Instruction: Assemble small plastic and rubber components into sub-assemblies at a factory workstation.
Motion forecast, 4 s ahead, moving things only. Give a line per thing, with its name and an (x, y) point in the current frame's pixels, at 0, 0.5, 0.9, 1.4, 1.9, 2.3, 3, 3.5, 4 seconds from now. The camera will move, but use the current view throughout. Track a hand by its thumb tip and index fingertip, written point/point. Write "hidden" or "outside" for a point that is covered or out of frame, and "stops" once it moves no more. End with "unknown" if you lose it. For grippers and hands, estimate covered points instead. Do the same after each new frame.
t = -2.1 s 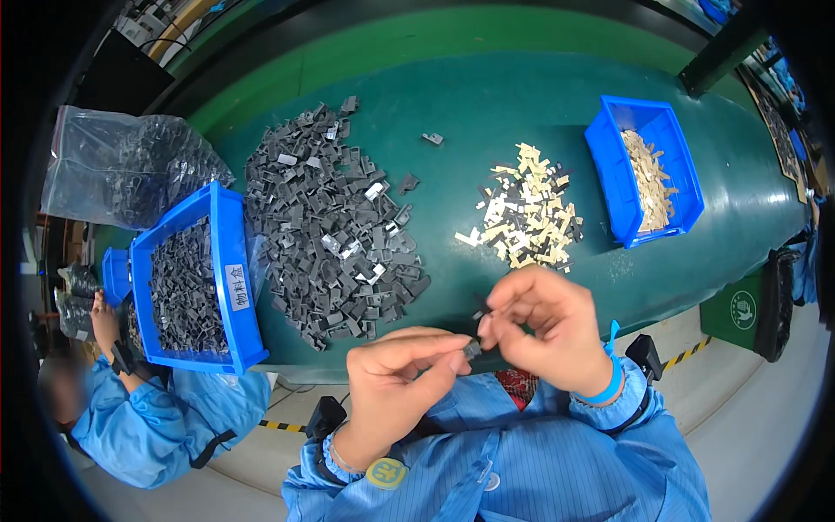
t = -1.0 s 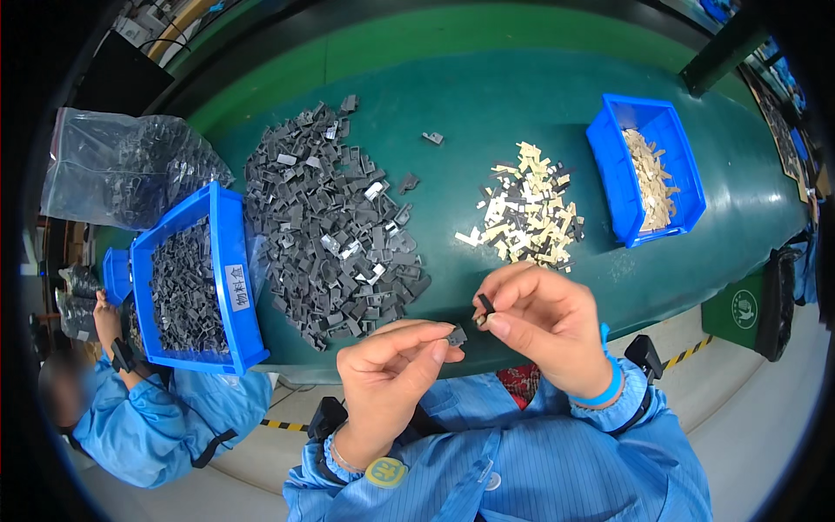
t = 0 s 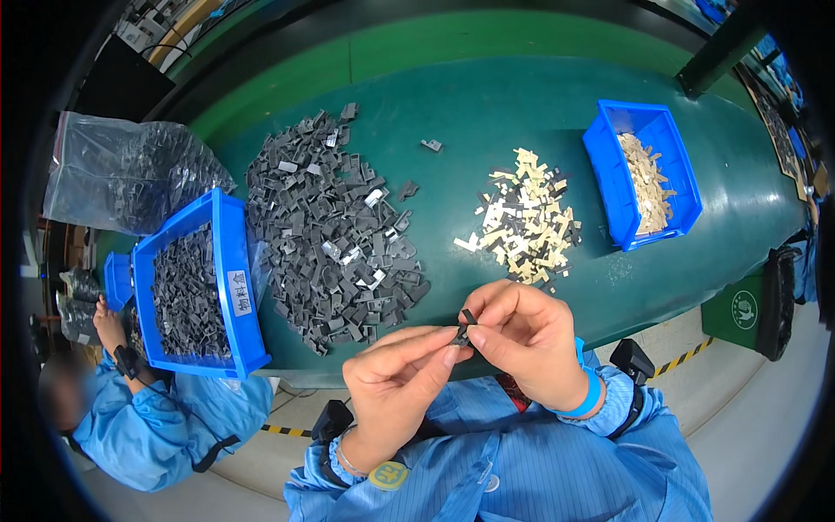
small dark grey plastic housing: (461, 338) (465, 342) (467, 342) (464, 339) (470, 354) (472, 364) (475, 380) hidden hidden
left hand: (451, 354)/(454, 328) (455, 358)/(457, 334) (448, 353)/(459, 331) (447, 351)/(457, 330) (455, 370)/(461, 346) (472, 370)/(472, 328) (438, 389)/(454, 364) (158, 330)/(137, 309) (443, 350)/(457, 326)
right hand: (474, 336)/(482, 327) (471, 344)/(484, 330) (485, 332)/(483, 331) (479, 337)/(482, 328) (486, 354)/(478, 347) (476, 366)/(497, 361) (476, 374)/(496, 356) (493, 256)/(491, 243) (492, 259)/(493, 247)

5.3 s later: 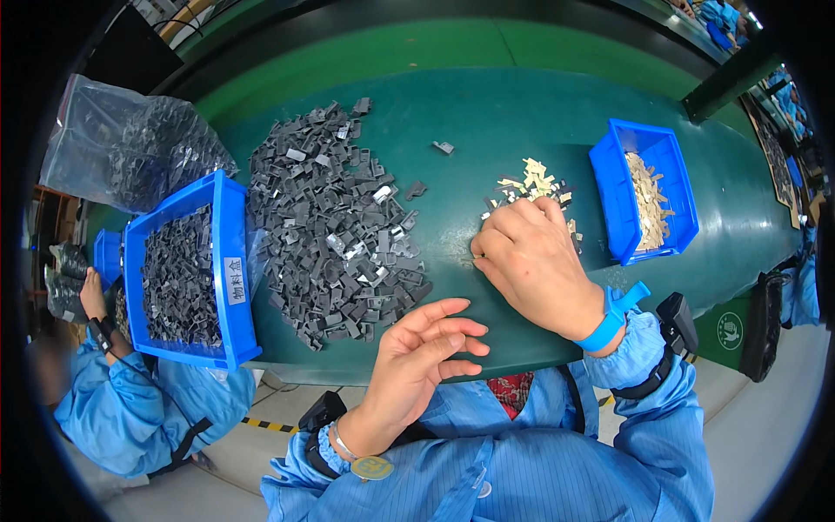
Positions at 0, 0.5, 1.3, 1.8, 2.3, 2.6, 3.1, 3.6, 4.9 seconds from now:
black flex strip with cream backing: hidden hidden hidden (464, 327) (467, 339) (473, 350) (460, 324) (458, 333) (449, 318)
left hand: (457, 332)/(466, 300) (458, 327)/(471, 315) (449, 330)/(482, 344) (462, 346)/(469, 329) (461, 348)/(469, 338) (464, 355)/(475, 352) (452, 340)/(464, 333) (454, 348)/(456, 329) (434, 330)/(444, 314)
right hand: (490, 259)/(489, 251) (490, 327)/(492, 314) (485, 338)/(483, 323) (486, 336)/(486, 321) (483, 341)/(481, 329) (486, 347)/(485, 336) (494, 324)/(482, 316) (480, 335)/(474, 331) (533, 294)/(524, 285)

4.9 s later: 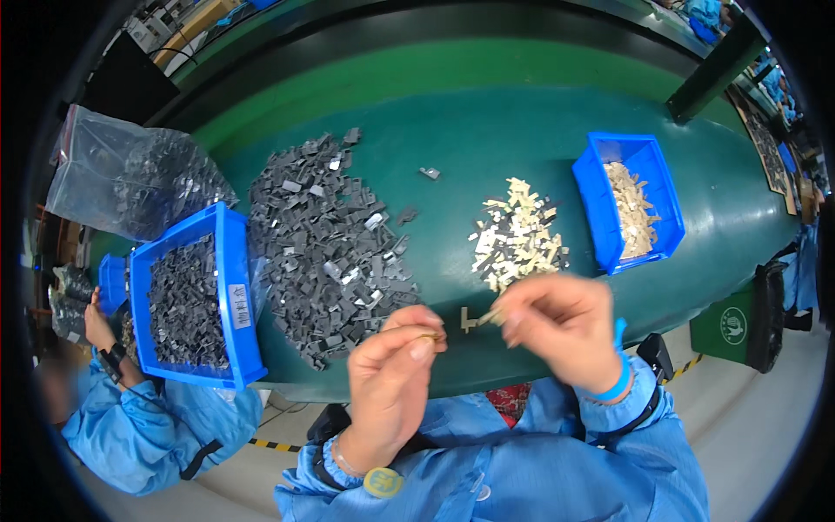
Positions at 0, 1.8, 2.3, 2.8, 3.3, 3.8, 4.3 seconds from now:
black flex strip with cream backing: (437, 338) (477, 315) (478, 318) (468, 362) (475, 326) (468, 344) (459, 345)
left hand: (424, 350)/(433, 335) (407, 330)/(413, 305) (416, 319)/(419, 300) (426, 354)/(432, 330) (455, 371)/(457, 340) (447, 374)/(446, 343) (452, 375)/(448, 344)
right hand: (517, 311)/(508, 304) (489, 320)/(492, 314) (491, 319)/(491, 316) (465, 376)/(477, 350) (475, 369)/(481, 322) (482, 354)/(476, 335) (473, 353)/(474, 348)

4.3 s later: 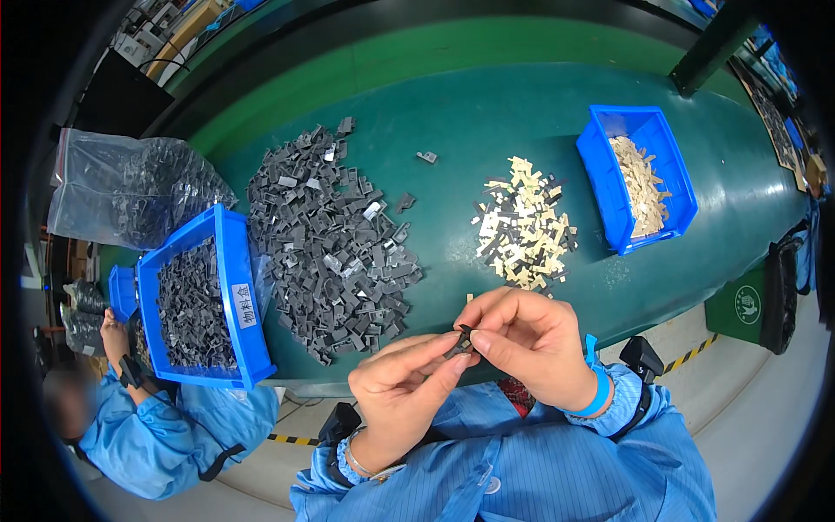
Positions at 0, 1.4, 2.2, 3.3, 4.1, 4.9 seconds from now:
black flex strip with cream backing: (470, 299) (470, 299) (470, 299) (470, 299) (470, 299) (498, 367)
left hand: (459, 362)/(453, 331) (462, 364)/(458, 337) (463, 365)/(461, 333) (445, 363)/(465, 352) (187, 336)/(157, 315) (451, 375)/(461, 362)
right hand: (480, 339)/(481, 334) (472, 345)/(485, 337) (479, 348)/(475, 344) (468, 359)/(488, 350) (493, 351)/(483, 309) (517, 380)/(511, 368)

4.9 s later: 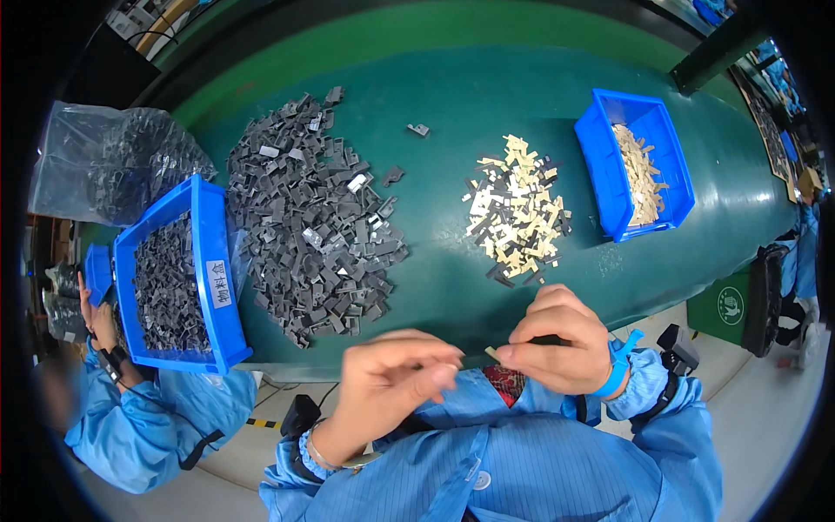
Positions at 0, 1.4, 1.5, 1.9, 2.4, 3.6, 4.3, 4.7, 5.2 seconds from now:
black flex strip with cream backing: (493, 354) (454, 350) (449, 345) (447, 366) (448, 352) (461, 331) (457, 326) (396, 334) (458, 356)
left hand: (438, 362)/(449, 348) (447, 365)/(458, 357) (445, 362)/(456, 352) (449, 366)/(451, 354) (441, 362)/(455, 359) (450, 347)/(455, 322) (448, 339)/(449, 320) (397, 341)/(391, 326) (433, 375)/(453, 368)
right hand: (507, 368)/(502, 356) (489, 328)/(487, 322) (482, 343)/(478, 328) (471, 362)/(466, 347) (642, 206)/(644, 204) (474, 336)/(473, 326) (471, 330)/(462, 318) (680, 177)/(679, 177) (525, 317)/(522, 309)

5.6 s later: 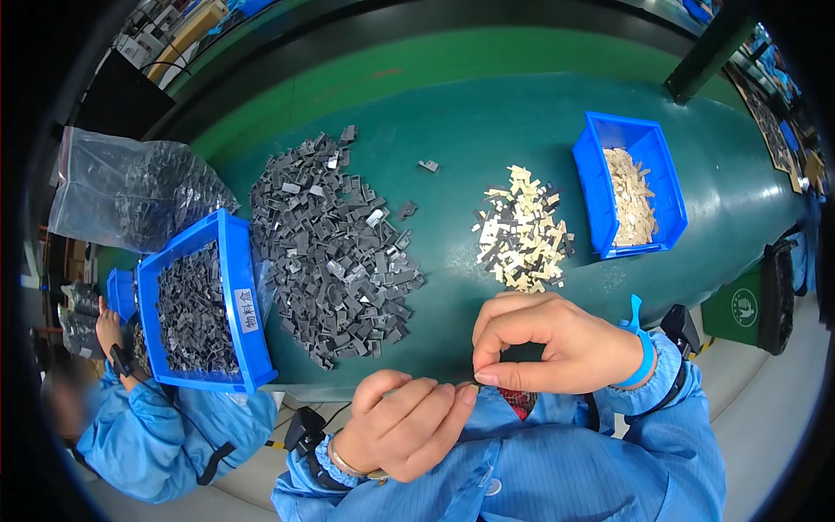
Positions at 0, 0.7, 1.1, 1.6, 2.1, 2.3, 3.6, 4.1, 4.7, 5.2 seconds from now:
black flex strip with cream backing: (470, 382) (502, 294) (494, 305) (470, 323) (467, 325) (468, 325) hidden hidden hidden hidden
small dark grey plastic housing: hidden hidden (430, 308) (457, 335) (458, 336) (459, 337) (466, 354) (468, 355) (485, 378) (187, 404)
left hand: (453, 401)/(468, 392) (423, 289)/(420, 270) (426, 324)/(422, 296) (454, 356)/(450, 320) (458, 356)/(454, 322) (460, 357)/(455, 322) (465, 371)/(470, 335) (471, 369)/(471, 333) (466, 395)/(484, 380) (201, 411)/(183, 391)
right hand: (489, 377)/(493, 370) (511, 300)/(515, 293) (494, 319)/(501, 304) (480, 336)/(481, 331) (472, 342)/(480, 336) (473, 344)/(481, 338) (483, 348)/(483, 349) (472, 350)/(476, 352) (478, 387)/(502, 366) (558, 325)/(577, 325)

